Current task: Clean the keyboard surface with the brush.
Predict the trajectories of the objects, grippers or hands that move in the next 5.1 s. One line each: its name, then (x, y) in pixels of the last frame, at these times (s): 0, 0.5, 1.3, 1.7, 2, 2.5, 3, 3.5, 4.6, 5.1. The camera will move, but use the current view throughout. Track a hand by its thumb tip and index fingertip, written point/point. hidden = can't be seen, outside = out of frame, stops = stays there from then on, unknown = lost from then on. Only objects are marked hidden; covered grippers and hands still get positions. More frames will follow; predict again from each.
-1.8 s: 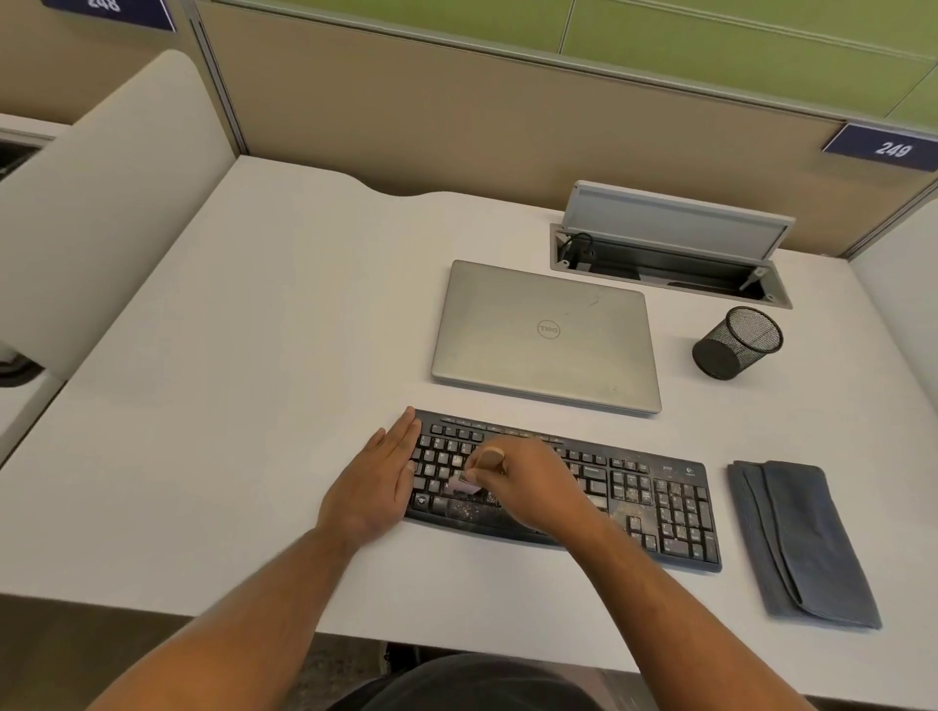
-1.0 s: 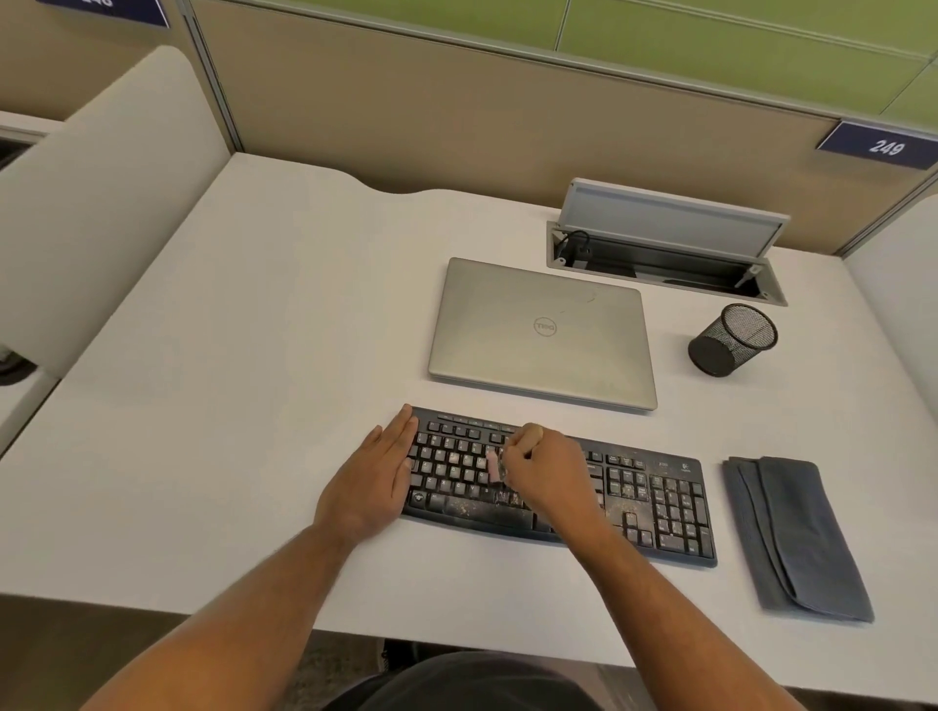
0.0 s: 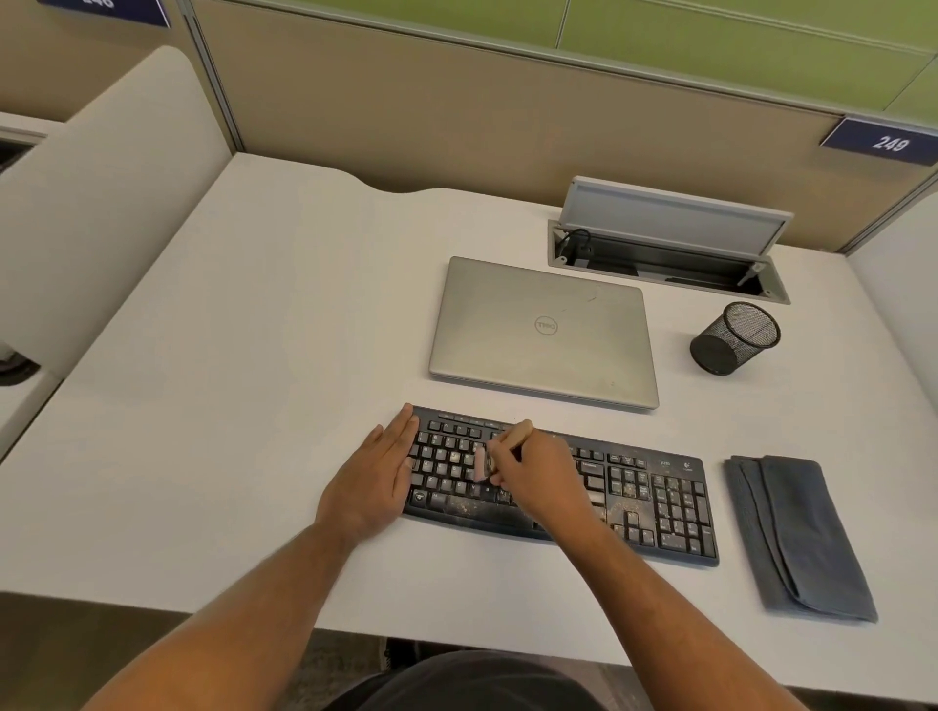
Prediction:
small wooden-handled brush: (498, 450) (501, 466) (521, 466) (525, 460) (523, 464) (500, 461) (507, 463) (550, 455) (543, 473) (547, 482)
right hand: (493, 438)/(490, 460) (496, 459)/(507, 476) (529, 445)/(527, 474) (533, 439)/(526, 463) (531, 440)/(527, 476) (502, 455)/(499, 470) (504, 454)/(500, 458) (561, 436)/(554, 472) (552, 448)/(551, 484) (544, 477)/(547, 493)

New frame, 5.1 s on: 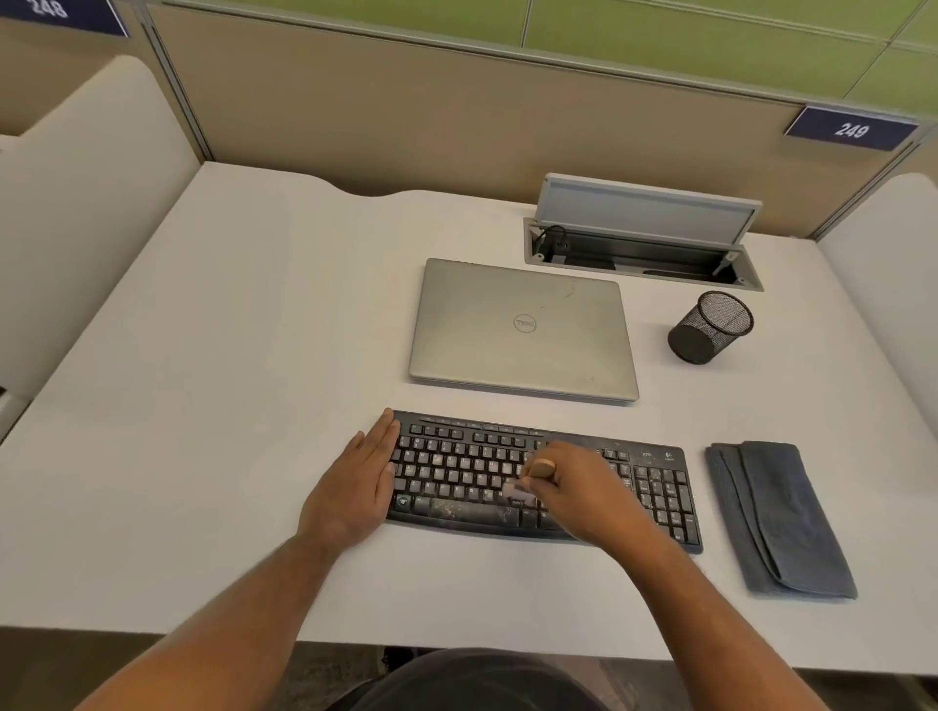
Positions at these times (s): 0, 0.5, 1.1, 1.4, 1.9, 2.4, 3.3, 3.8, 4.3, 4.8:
small wooden-handled brush: (529, 479) (532, 478) (540, 473) (536, 483) (537, 488) (535, 485) (558, 480) (561, 479) (560, 461) (570, 466)
right hand: (526, 474)/(529, 490) (530, 471)/(535, 484) (549, 478)/(535, 489) (543, 489)/(531, 501) (553, 471)/(530, 487) (550, 465)/(529, 485) (561, 478)/(550, 482) (572, 460)/(561, 479) (568, 451)/(553, 466) (581, 456)/(562, 477)

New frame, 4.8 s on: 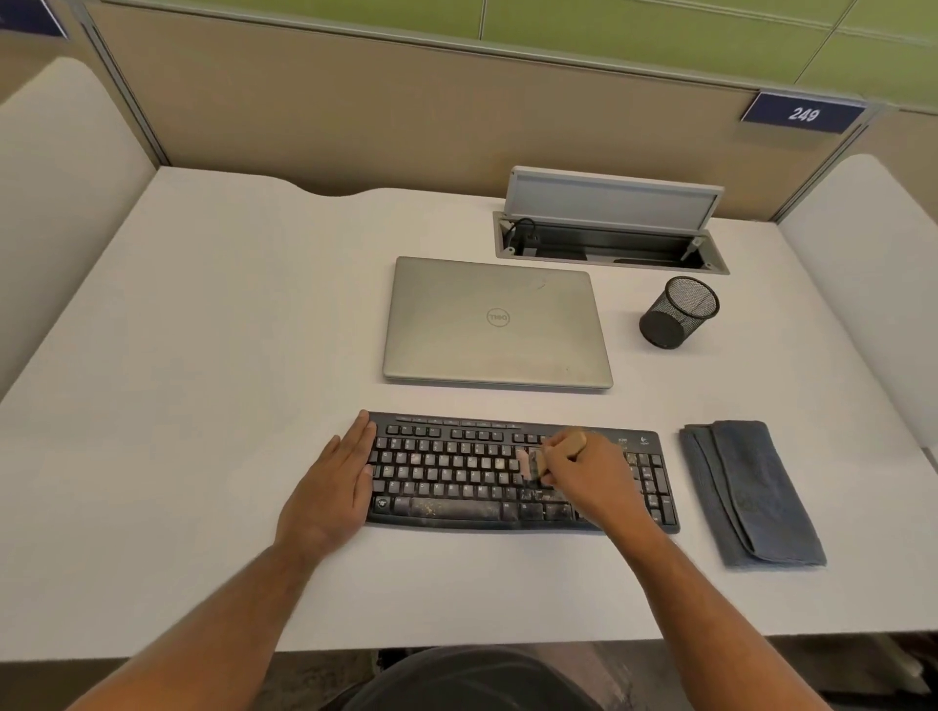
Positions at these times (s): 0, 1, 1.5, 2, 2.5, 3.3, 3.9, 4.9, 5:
small wooden-handled brush: (547, 457) (543, 474) (556, 471) (556, 470) (560, 454) (575, 470) (592, 473) (570, 508) (524, 491)
right hand: (557, 447)/(540, 469) (541, 474)/(532, 478) (557, 462)/(553, 474) (563, 451)/(561, 478) (562, 442)/(555, 464) (573, 470)/(564, 473) (601, 464)/(598, 492) (572, 496)/(570, 523) (520, 477)/(514, 497)

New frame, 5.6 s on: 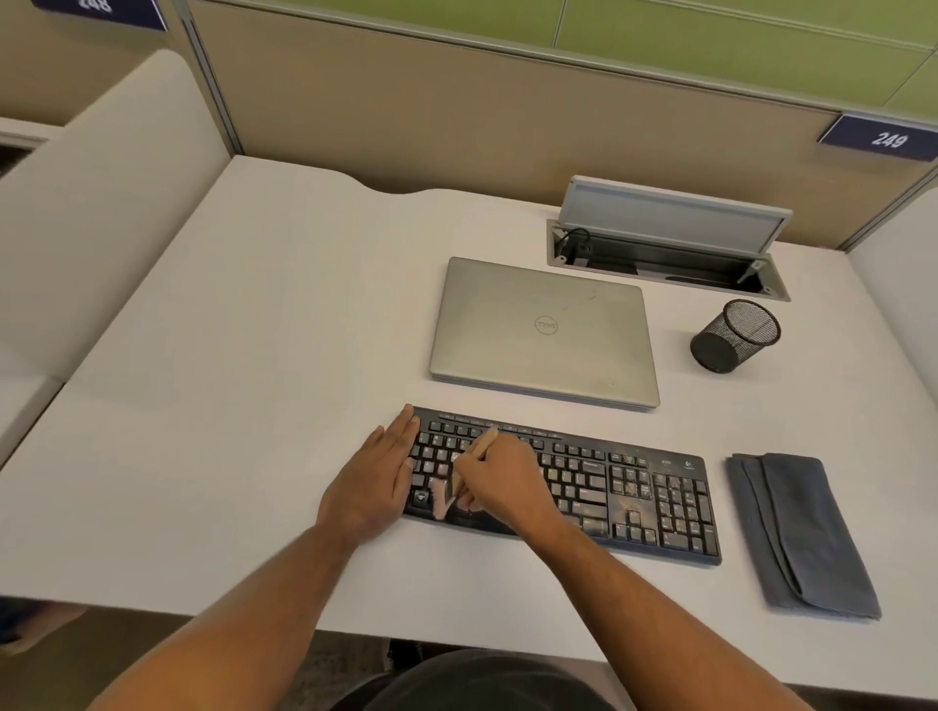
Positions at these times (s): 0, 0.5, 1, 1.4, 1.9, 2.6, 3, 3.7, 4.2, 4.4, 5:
small wooden-handled brush: (457, 476) (457, 464) (446, 463) (445, 471) (448, 473) (443, 460) (440, 460) (459, 469) (479, 456) (474, 474) (460, 464)
right hand: (469, 462)/(461, 489) (466, 449)/(457, 476) (451, 449)/(446, 474) (453, 453)/(450, 477) (445, 466)/(448, 476) (438, 454)/(445, 460) (435, 456)/(444, 465) (468, 444)/(463, 475) (483, 437)/(477, 474) (482, 450)/(486, 483) (455, 452)/(454, 465)

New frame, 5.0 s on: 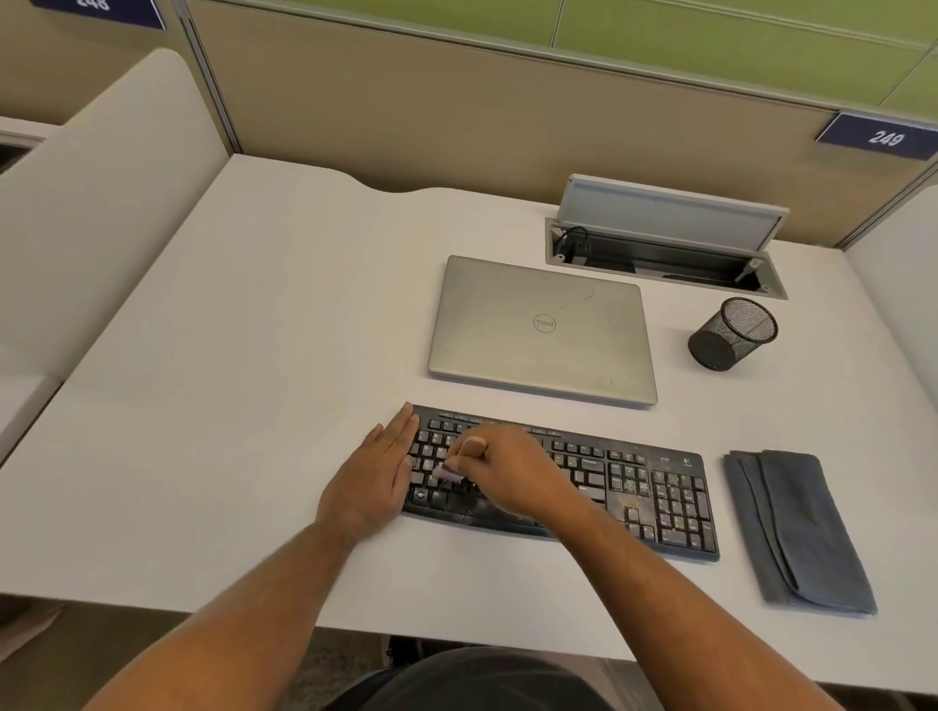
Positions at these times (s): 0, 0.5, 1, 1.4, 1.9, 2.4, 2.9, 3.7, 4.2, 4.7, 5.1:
small wooden-handled brush: (459, 462) (460, 476) (487, 480) (481, 469) (499, 462) (476, 471) (516, 465) (514, 477) (501, 473) (504, 460) (531, 472)
right hand: (454, 450)/(453, 463) (454, 470)/(456, 477) (479, 471)/(483, 481) (487, 453)/(485, 484) (501, 441)/(503, 476) (467, 465)/(468, 476) (518, 445)/(518, 487) (518, 456)/(524, 498) (504, 449)/(507, 487) (498, 453)/(495, 468) (528, 462)/(538, 484)

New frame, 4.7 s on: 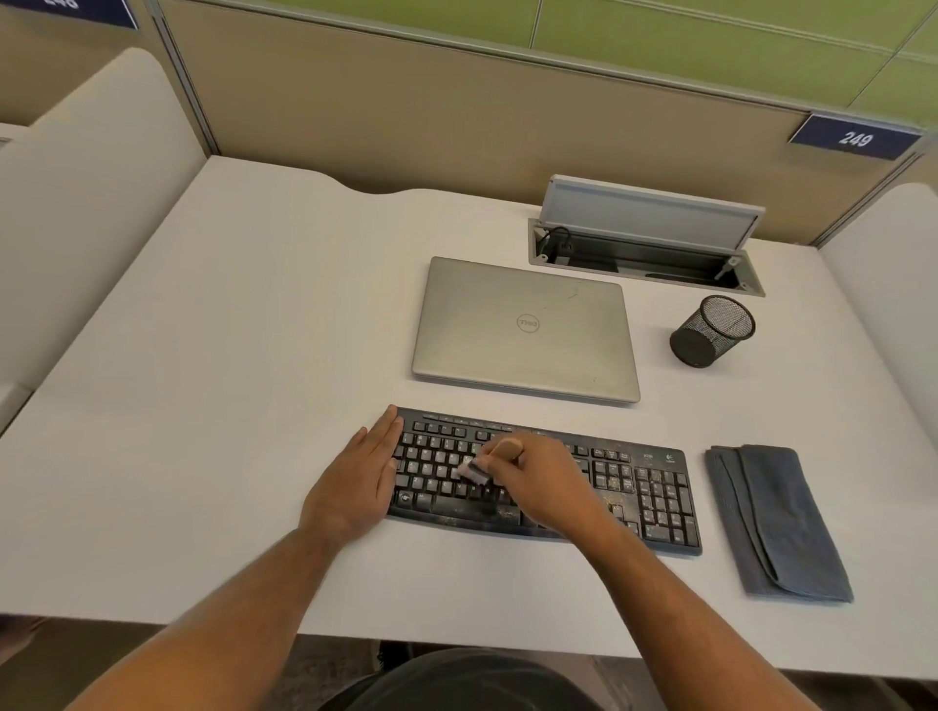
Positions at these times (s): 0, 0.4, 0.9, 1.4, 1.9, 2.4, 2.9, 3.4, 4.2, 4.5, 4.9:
small wooden-handled brush: (488, 460) (516, 472) (520, 464) (513, 481) (515, 467) (499, 476) (511, 465) (518, 481) (527, 482) stops
right hand: (481, 454)/(480, 469) (512, 462)/(522, 483) (527, 447)/(518, 484) (520, 463)/(520, 501) (525, 446)/(518, 491) (502, 459)/(501, 495) (515, 449)/(508, 479) (519, 465)/(519, 493) (534, 467)/(535, 507) (529, 470)/(533, 505) (529, 471)/(527, 505)

